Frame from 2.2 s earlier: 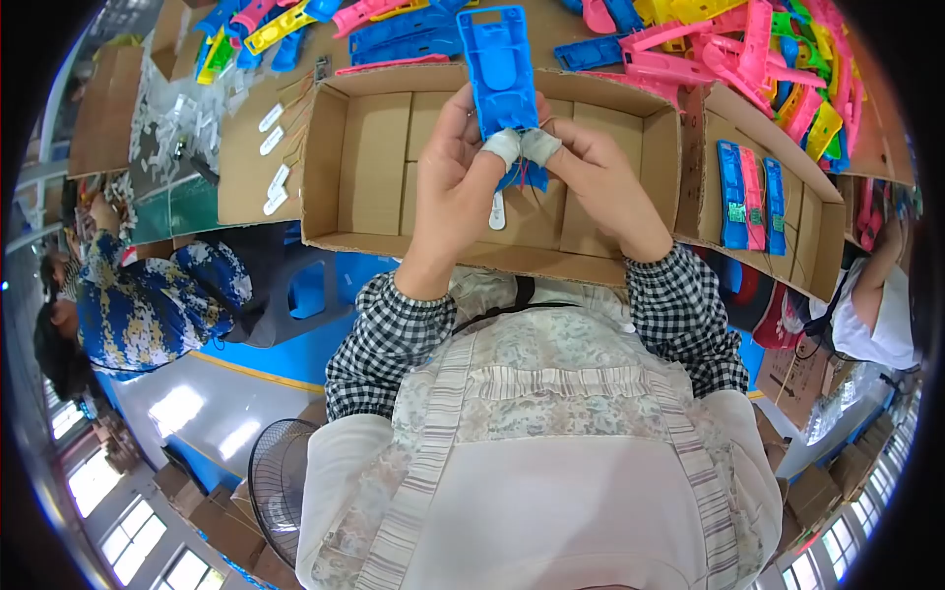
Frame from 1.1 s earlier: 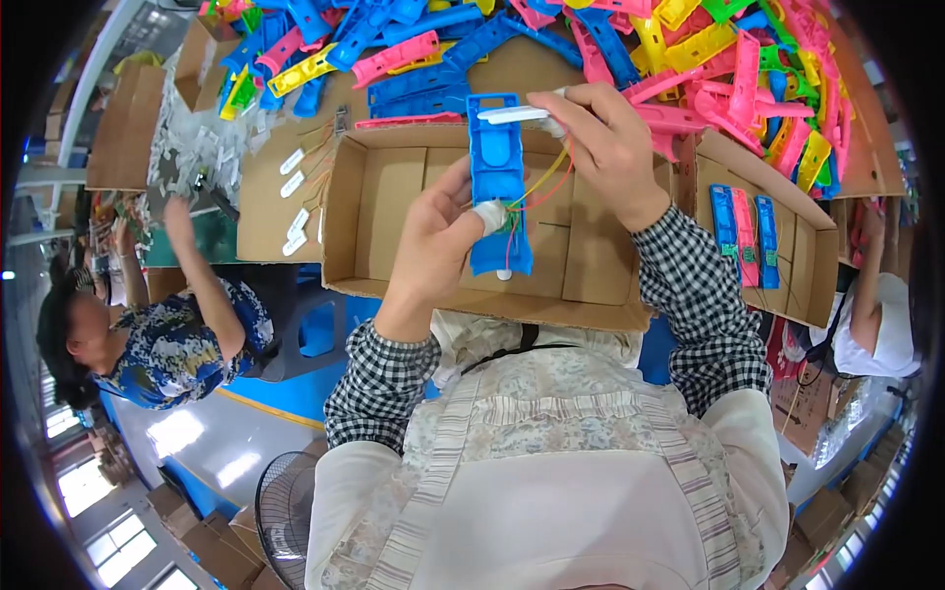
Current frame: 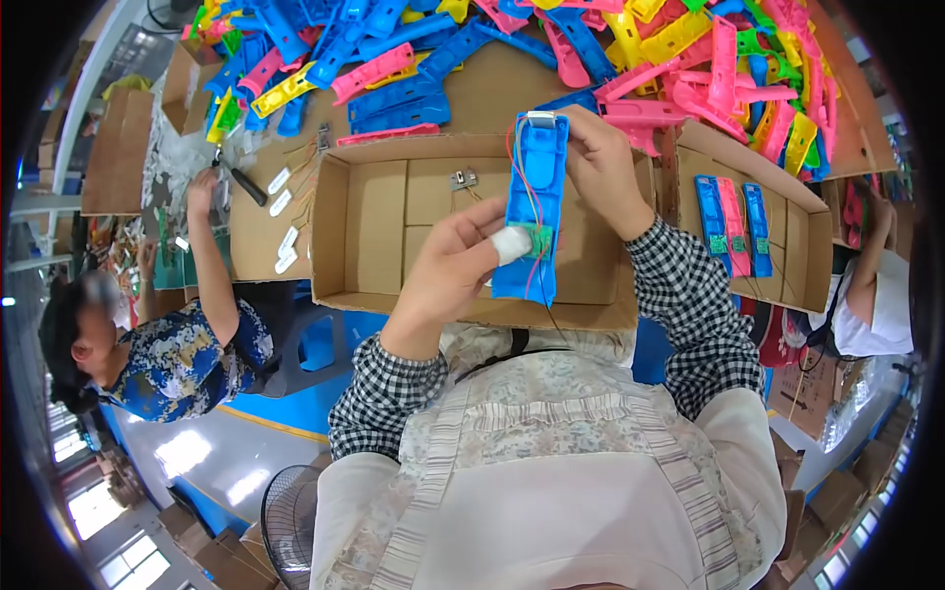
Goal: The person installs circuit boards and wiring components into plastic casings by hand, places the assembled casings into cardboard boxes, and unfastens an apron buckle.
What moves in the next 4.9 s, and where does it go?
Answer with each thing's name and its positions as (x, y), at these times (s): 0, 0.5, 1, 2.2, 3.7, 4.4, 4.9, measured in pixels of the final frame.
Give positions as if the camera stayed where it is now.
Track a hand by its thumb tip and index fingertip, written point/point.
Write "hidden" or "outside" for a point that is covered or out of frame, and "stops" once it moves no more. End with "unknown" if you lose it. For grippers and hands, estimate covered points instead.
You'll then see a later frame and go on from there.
blue plastic casing: (532, 206) (557, 193) (735, 163) (698, 226) stops
green circuit board with wired white battery: (537, 240) (544, 234) (722, 198) hidden (706, 244) stops
blue plastic casing: (455, 50) (455, 50) hidden (283, 263) (398, 191) (391, 201) (392, 196)
green circuit board with wired white battery: (464, 180) (464, 180) (464, 180) (464, 180) (504, 202) (511, 205) (515, 214)
left hand: (526, 240)/(539, 195) (534, 233)/(530, 162) (484, 77)/(460, 38) (266, 265)/(290, 233) (472, 225)/(428, 177) (469, 233)/(432, 197) (467, 237)/(434, 184)
right hand: (554, 150)/(538, 122) (566, 179)/(544, 147) (740, 145)/(739, 129) (507, 196)/(503, 185) (505, 210)/(502, 200) (505, 214)/(504, 199) (509, 229)/(509, 210)

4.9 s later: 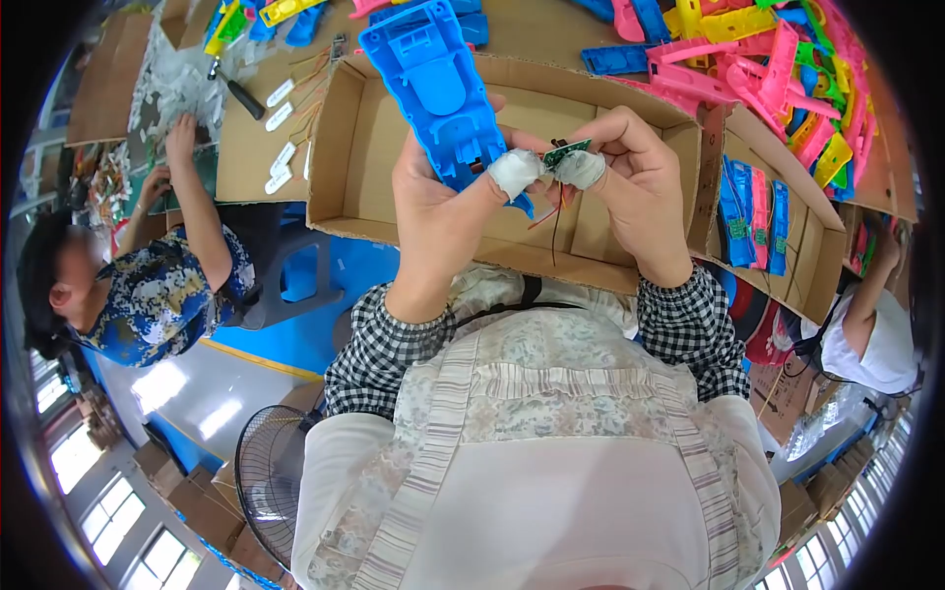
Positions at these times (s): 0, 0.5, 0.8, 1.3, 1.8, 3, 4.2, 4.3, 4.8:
blue plastic casing: (442, 100) (445, 99) (446, 121) (456, 136) (406, 167) (401, 150) stops
strip of circuit boards with white batteries: (338, 49) (338, 49) (338, 49) (338, 49) (338, 49) (338, 49) (397, 115) (470, 116) (545, 124)
left hand: (522, 164)/(489, 99) (530, 160)/(496, 99) (525, 158)/(490, 116) (451, 127)/(472, 114) (378, 161)/(409, 151) (335, 105)/(313, 72) outside (509, 49)/(538, 28) (507, 130)/(534, 102)
right hand: (573, 164)/(572, 145) (577, 167)/(576, 147) (601, 155)/(600, 136) unknown

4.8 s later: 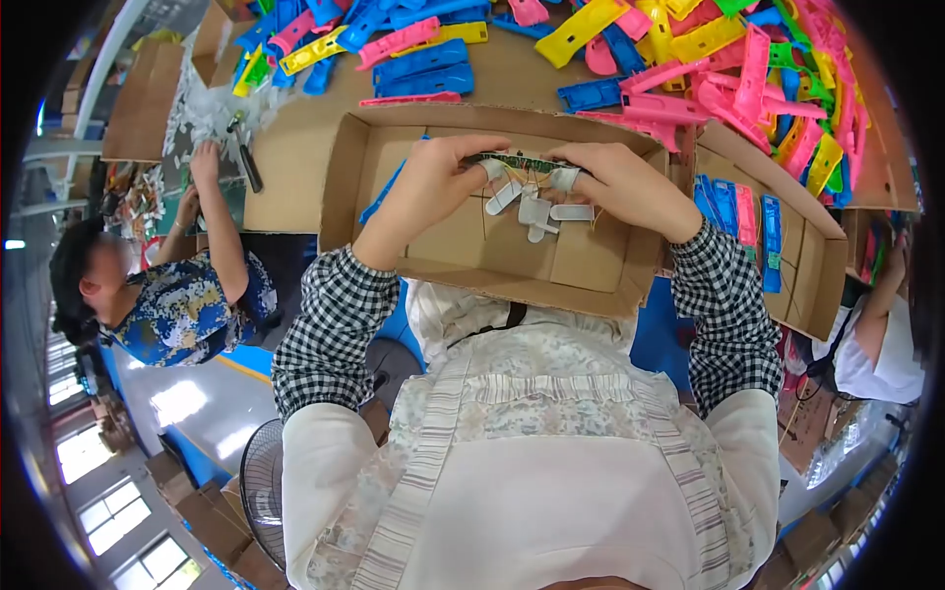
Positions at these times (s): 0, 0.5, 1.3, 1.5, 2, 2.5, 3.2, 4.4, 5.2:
strip of circuit boards with white batteries: (521, 162) (520, 180) (540, 137) (543, 146) (546, 156) (570, 136) (574, 178) hidden hidden
yellow plastic casing: (582, 29) (582, 29) (582, 29) (582, 29) (582, 29) (582, 29) (582, 29) (554, 20) (552, 97)
green circuit board with wired white battery: hidden hidden hidden hidden hidden hidden hidden (625, 192) (549, 157)
left hand: (478, 170)/(502, 143) (484, 200)/(522, 152) (496, 165)/(520, 135) (507, 173)/(525, 152) (521, 195)/(530, 155) (537, 151)/(547, 118) (549, 181)/(567, 152) (567, 26)/(556, 13) (530, 89)/(560, 78)
right hand: (573, 181)/(549, 161) (562, 198)/(548, 183) (538, 163)/(524, 136) (556, 163)/(548, 152) (547, 181)/(529, 154) (578, 159)/(586, 152) (590, 186)/(584, 170) (669, 170)/(664, 156) (580, 150)/(576, 145)

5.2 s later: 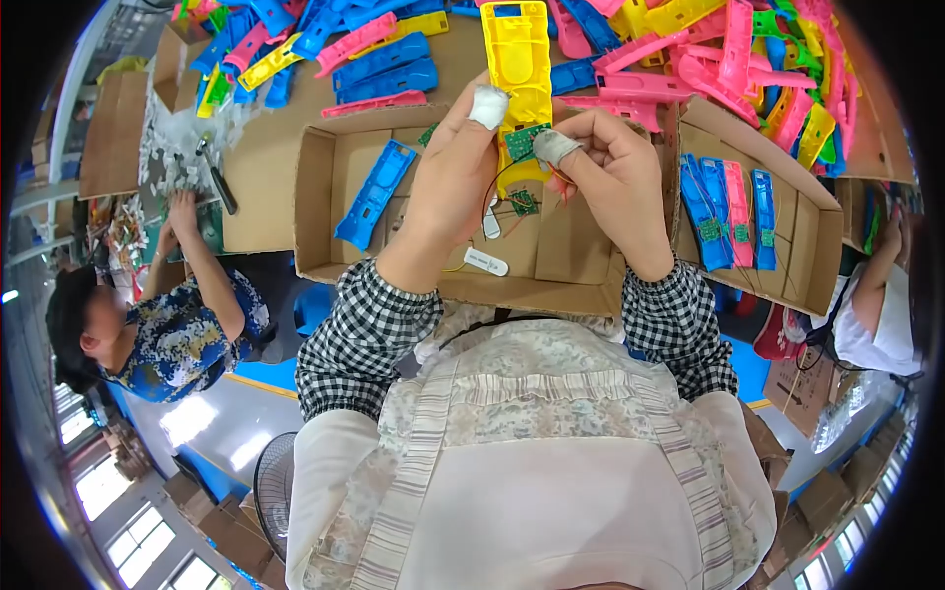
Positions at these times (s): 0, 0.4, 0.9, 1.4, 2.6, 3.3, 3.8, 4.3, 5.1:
yellow plastic casing: (518, 88) (525, 91) (533, 87) (467, 60) (584, 191) (666, 177) (782, 232) stops
green circuit board with wired white battery: (526, 143) (531, 143) (536, 140) (497, 104) (565, 234) (647, 220) (782, 248) stops
pink plastic casing: outside outside outside outside outside outside hidden hidden (453, 121)
green circuit board with wired white battery: (523, 202) (523, 202) (523, 202) (523, 202) (523, 202) (523, 202) (523, 202) (517, 203) (542, 171)
left hand: (489, 90)/(524, 70) (504, 103)/(521, 70) (535, 149)/(541, 81) (500, 109)/(482, 39) (598, 241)/(614, 136) (652, 218)/(665, 116) outside outside (525, 196)/(522, 139)
right hand: (552, 147)/(547, 141) (559, 146)/(554, 139) (562, 151)/(551, 145) (572, 239)/(553, 267) (633, 120)/(634, 98) (686, 156)/(678, 122) (810, 215)/(815, 198) (526, 188)/(527, 170) (560, 180)/(562, 159)

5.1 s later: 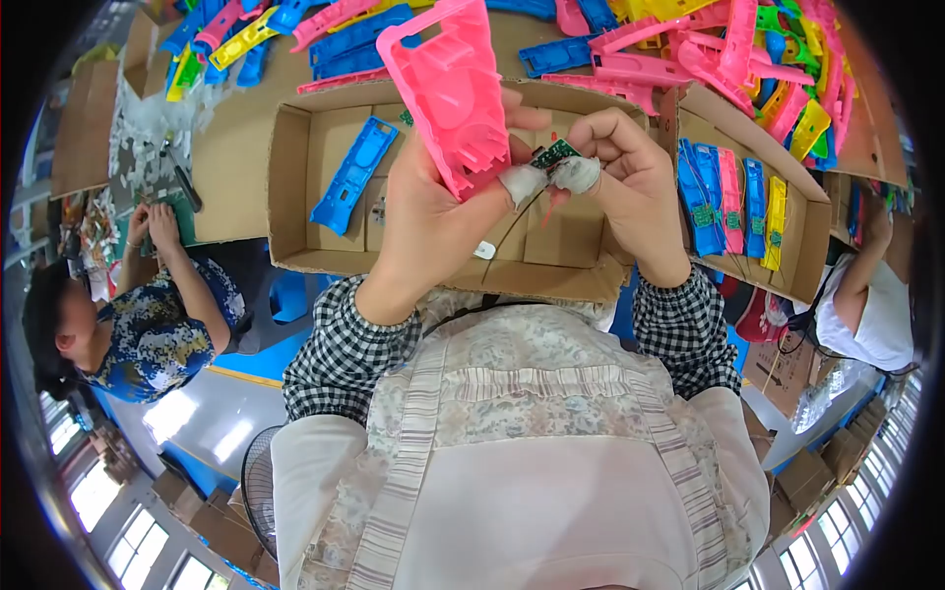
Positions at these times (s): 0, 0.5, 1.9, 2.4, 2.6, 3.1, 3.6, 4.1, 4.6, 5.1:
pink plastic casing: (450, 96) (456, 113) (445, 141) (467, 123) (493, 120) (497, 113) (515, 110) (544, 101) (558, 106) (573, 111)
green circuit board with wired white battery: (554, 155) (566, 165) (561, 151) (572, 163) (517, 168) (521, 162) (531, 166) (546, 165) (553, 177) (569, 173)
left hand: (528, 180)/(529, 118) (531, 181)/(522, 120) (536, 169)/(523, 131) (443, 91)/(489, 82) (463, 93)/(512, 77) (520, 157)/(511, 68) (520, 168)/(511, 58) (526, 180)/(529, 59) (540, 189)/(547, 101) (547, 185)/(556, 104)
right hand: (565, 163)/(567, 140) (574, 173)/(577, 158) (573, 162)/(582, 150) (609, 159)/(598, 130) (541, 164)/(540, 151) (547, 167)/(547, 159) (538, 172)/(516, 165) (554, 164)/(543, 166) (565, 181)/(556, 180) (579, 178)/(564, 173)

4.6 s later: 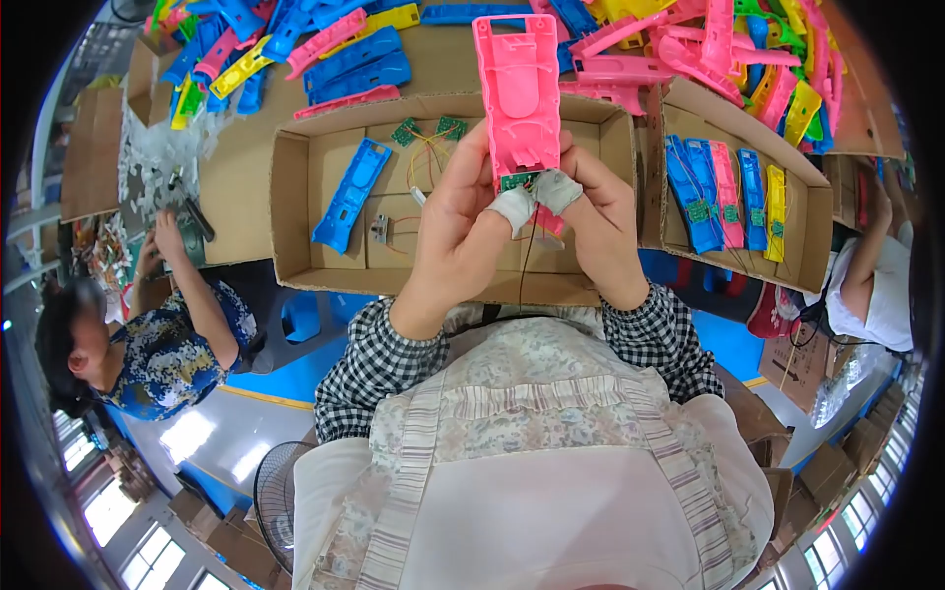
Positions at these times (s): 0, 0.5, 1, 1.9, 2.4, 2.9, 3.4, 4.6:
pink plastic casing: (521, 112) (541, 117) (547, 109) (475, 135) (503, 145) (584, 151) (723, 119) (737, 208)
green circuit board with wired white battery: (521, 181) (537, 175) (541, 168) (481, 179) (501, 193) (549, 209) (659, 166) hidden
blue plastic casing: (461, 13) (461, 13) (461, 13) (461, 13) (461, 13) (461, 13) (461, 13) (286, 182)
left hand: (516, 196)/(516, 109) (525, 192)/(528, 111) (533, 188)/(536, 101) (479, 183)/(478, 109) (498, 207)/(504, 114) (540, 217)/(535, 122) (614, 180)/(615, 85) (286, 172)/(306, 151)
right hand: (543, 186)/(535, 185) (556, 182)/(543, 178) (566, 185)/(541, 169) (581, 83)/(564, 43) (561, 102)/(550, 50) (601, 172)/(558, 123) (682, 122)/(683, 92) (454, 136)/(447, 123)

